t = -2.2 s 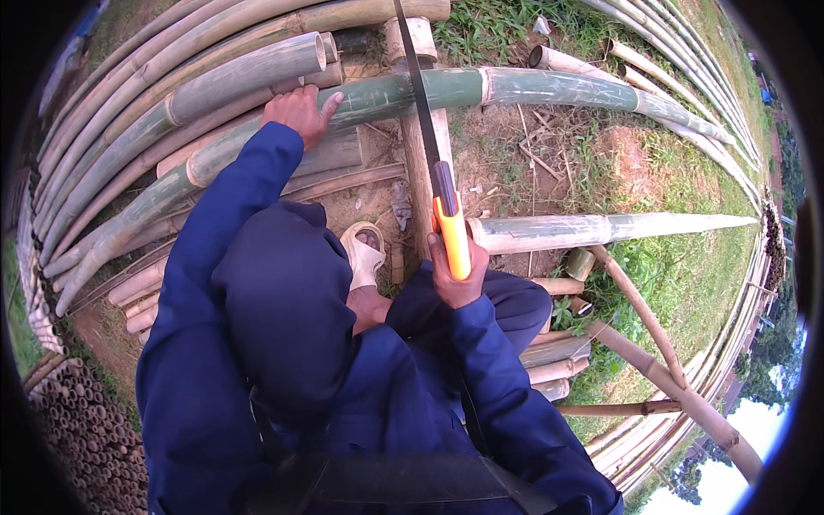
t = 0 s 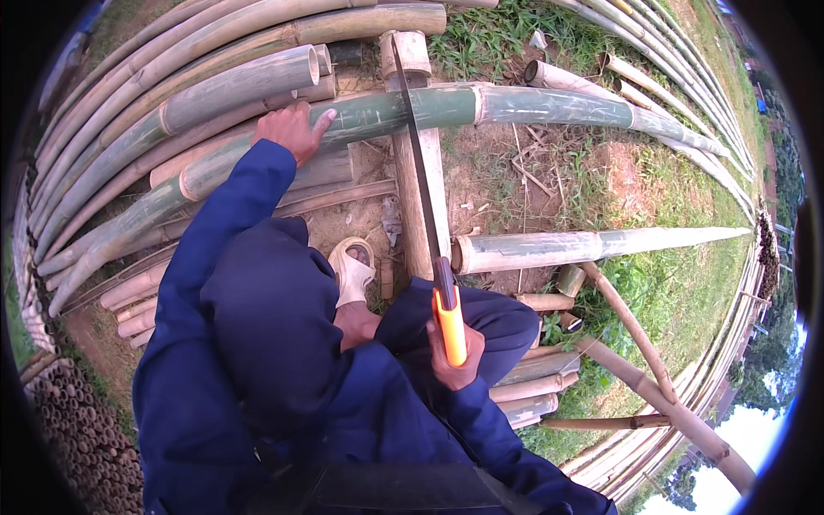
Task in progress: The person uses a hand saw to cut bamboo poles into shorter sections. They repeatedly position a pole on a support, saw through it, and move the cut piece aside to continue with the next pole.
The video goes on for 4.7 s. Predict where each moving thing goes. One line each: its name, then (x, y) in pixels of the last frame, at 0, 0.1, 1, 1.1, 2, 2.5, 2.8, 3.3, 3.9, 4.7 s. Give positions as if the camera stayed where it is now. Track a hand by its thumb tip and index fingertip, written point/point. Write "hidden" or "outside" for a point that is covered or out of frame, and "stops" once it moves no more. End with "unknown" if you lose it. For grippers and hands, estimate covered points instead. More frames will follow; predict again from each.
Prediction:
hand saw with orange handle: (433, 232) (427, 157) (426, 193) (423, 196) (407, 212) (406, 235) (422, 293) (415, 251) (414, 268) (400, 217)
thick green bamboo pole: (224, 164) (224, 158) (220, 167) (217, 169) (202, 173) (200, 166) (200, 167) (197, 159) (193, 171) (194, 177)
left hand: (331, 112)/(301, 114) (334, 109)/(303, 114) (337, 155)/(305, 116) (333, 157)/(302, 118) (317, 155)/(287, 117) (316, 148)/(284, 114) (313, 150)/(282, 116) (311, 145)/(286, 107) (310, 150)/(281, 116) (318, 126)/(282, 113)
right hand: (428, 310)/(432, 309) (419, 236)/(423, 244) (418, 271)/(422, 273) (415, 275)/(418, 275) (400, 294)/(407, 280) (403, 317)/(407, 311) (415, 361)/(418, 347) (409, 330)/(415, 319) (407, 338)/(412, 326) (399, 286)/(405, 290)

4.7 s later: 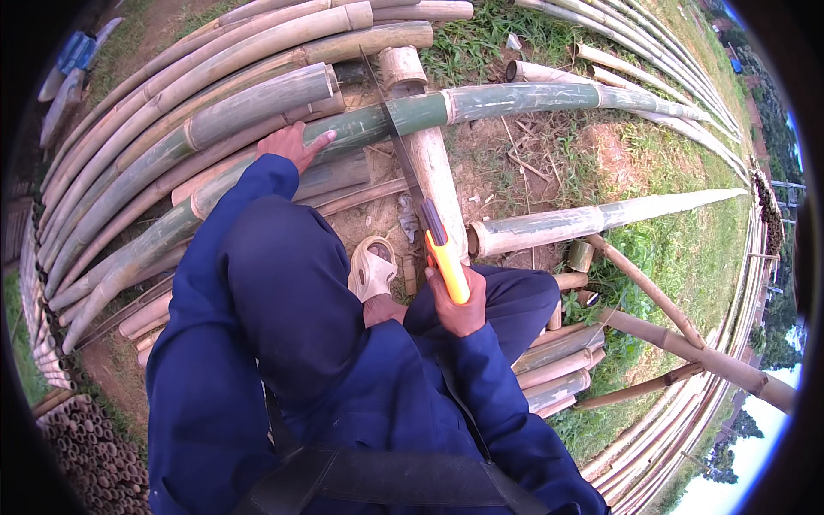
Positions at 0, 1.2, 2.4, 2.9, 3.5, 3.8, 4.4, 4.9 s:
hand saw with orange handle: (422, 201) (443, 257) (445, 257) (428, 211) (451, 270) (435, 233) (446, 275) (436, 235)
left hand: (337, 134)/(300, 128) (330, 130)/(299, 132) (329, 129)/(299, 137) stops
right hand: (429, 263)/(434, 269) (450, 329)/(453, 309) (450, 327)/(453, 310) (437, 297)/(441, 295) (456, 338)/(461, 318) (445, 309)/(448, 303) (451, 351)/(456, 338) (442, 306)/(445, 297)

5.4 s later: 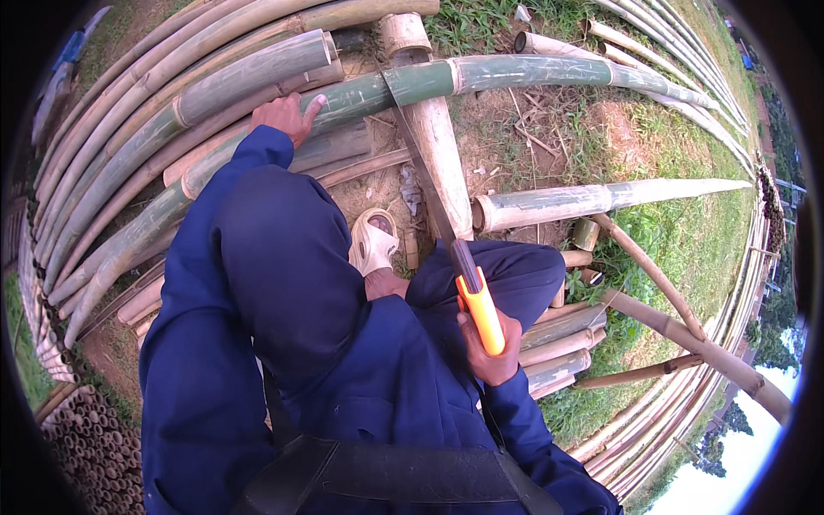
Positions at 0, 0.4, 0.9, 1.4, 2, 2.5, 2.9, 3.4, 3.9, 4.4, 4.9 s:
hand saw with orange handle: (449, 238) (447, 229) (429, 187) (433, 211) (437, 199) (429, 194) (435, 208) (453, 250) (441, 208) (440, 220) (451, 243)
right hand: (457, 302)/(460, 291) (455, 299)/(458, 284) (442, 271)/(446, 267) (442, 285)/(445, 273) (449, 282)/(452, 275) (442, 280)/(444, 263) (448, 282)/(451, 280) (460, 316)/(463, 296) (453, 290)/(456, 283) (453, 304)/(456, 296) (458, 306)/(460, 286)

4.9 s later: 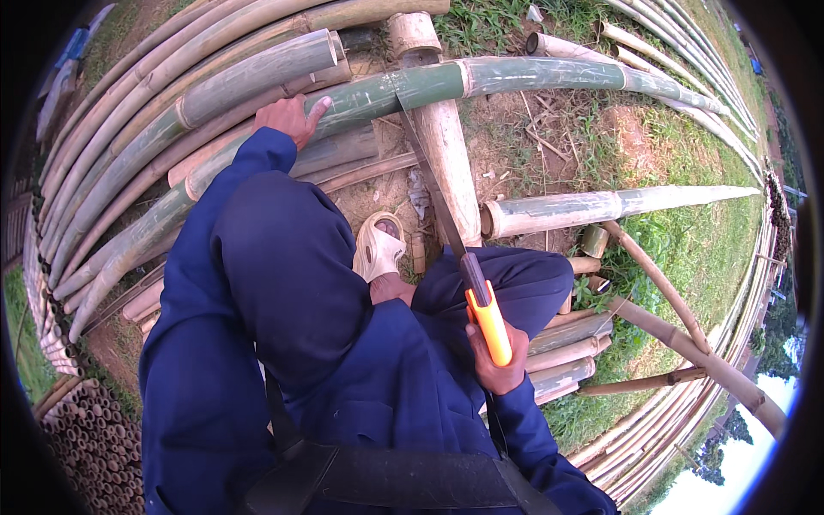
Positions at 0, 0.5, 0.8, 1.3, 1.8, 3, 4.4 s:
hand saw with orange handle: (458, 247) (435, 192) (452, 244) (436, 191) (434, 192) (435, 196) (453, 233)
right hand: (464, 312)/(466, 291) (448, 273)/(453, 264) (459, 313)/(463, 292) (449, 272)/(451, 263) (446, 268)/(449, 265) (445, 272)/(449, 261) (458, 300)/(461, 284)

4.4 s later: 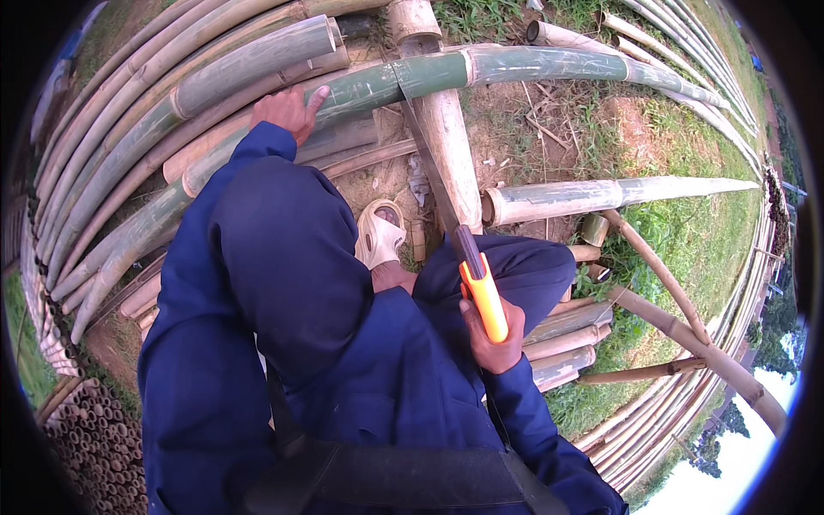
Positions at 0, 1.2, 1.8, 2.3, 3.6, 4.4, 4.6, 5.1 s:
hand saw with orange handle: (453, 225) (456, 241) (458, 206) (440, 183) (456, 235) (463, 236) (435, 170) (442, 200)
thick green bamboo pole: (219, 157) (211, 163) (212, 160) (212, 162) (217, 170) (222, 183) (222, 175) (218, 180)
left hand: (325, 93)/(294, 107) (320, 92)/(289, 105) (322, 92)/(292, 100) (322, 95)/(294, 104) (325, 97)/(293, 107) (329, 111)/(296, 123) stops
right hand: (459, 293)/(462, 277) (459, 310)/(462, 292) (434, 262)/(441, 253) (450, 265)/(452, 255) (465, 300)/(468, 278) (472, 304)/(474, 291) (444, 237)/(450, 244) (452, 263)/(455, 259)

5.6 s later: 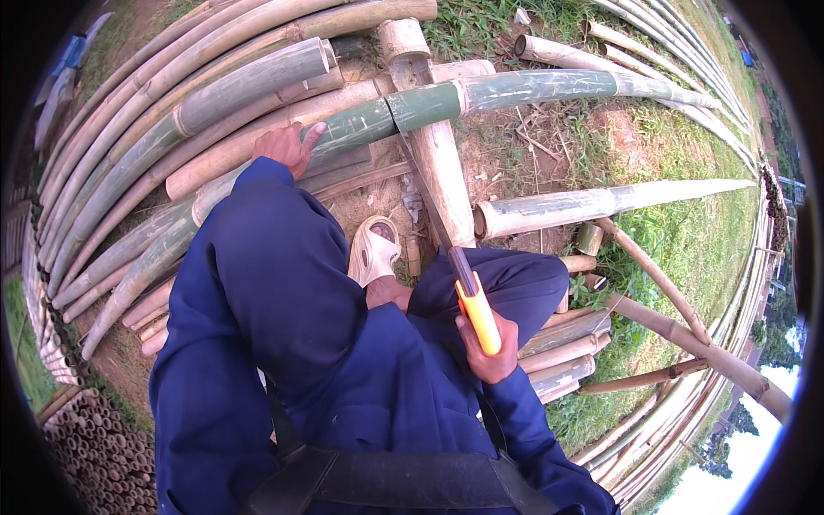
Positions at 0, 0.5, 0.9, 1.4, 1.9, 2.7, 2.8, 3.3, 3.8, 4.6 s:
hand saw with orange handle: (447, 245) (450, 244) (444, 240) (532, 246) (516, 190) (497, 203) stops
thick green bamboo pole: (221, 192) (224, 187) (220, 189) (229, 188) (217, 212) (180, 277) (188, 270) (153, 269) (117, 279) (97, 138)
left hand: (324, 124)/(296, 137) (327, 121)/(299, 132) (322, 121)/(299, 130) (320, 141)/(294, 141) (331, 154)/(300, 134) (225, 222)/(195, 226) (191, 262)/(180, 281) (136, 273)/(159, 259) (135, 227)/(156, 213) (164, 217)/(148, 228)
right hand: (455, 304)/(458, 297) (460, 315)/(463, 297) (457, 311)/(459, 301) (507, 335)/(514, 327) (474, 211)/(497, 197) (366, 170)/(359, 148) (367, 169)/(360, 149) (374, 142)/(337, 100) (442, 134)/(438, 83) (333, 34)/outside

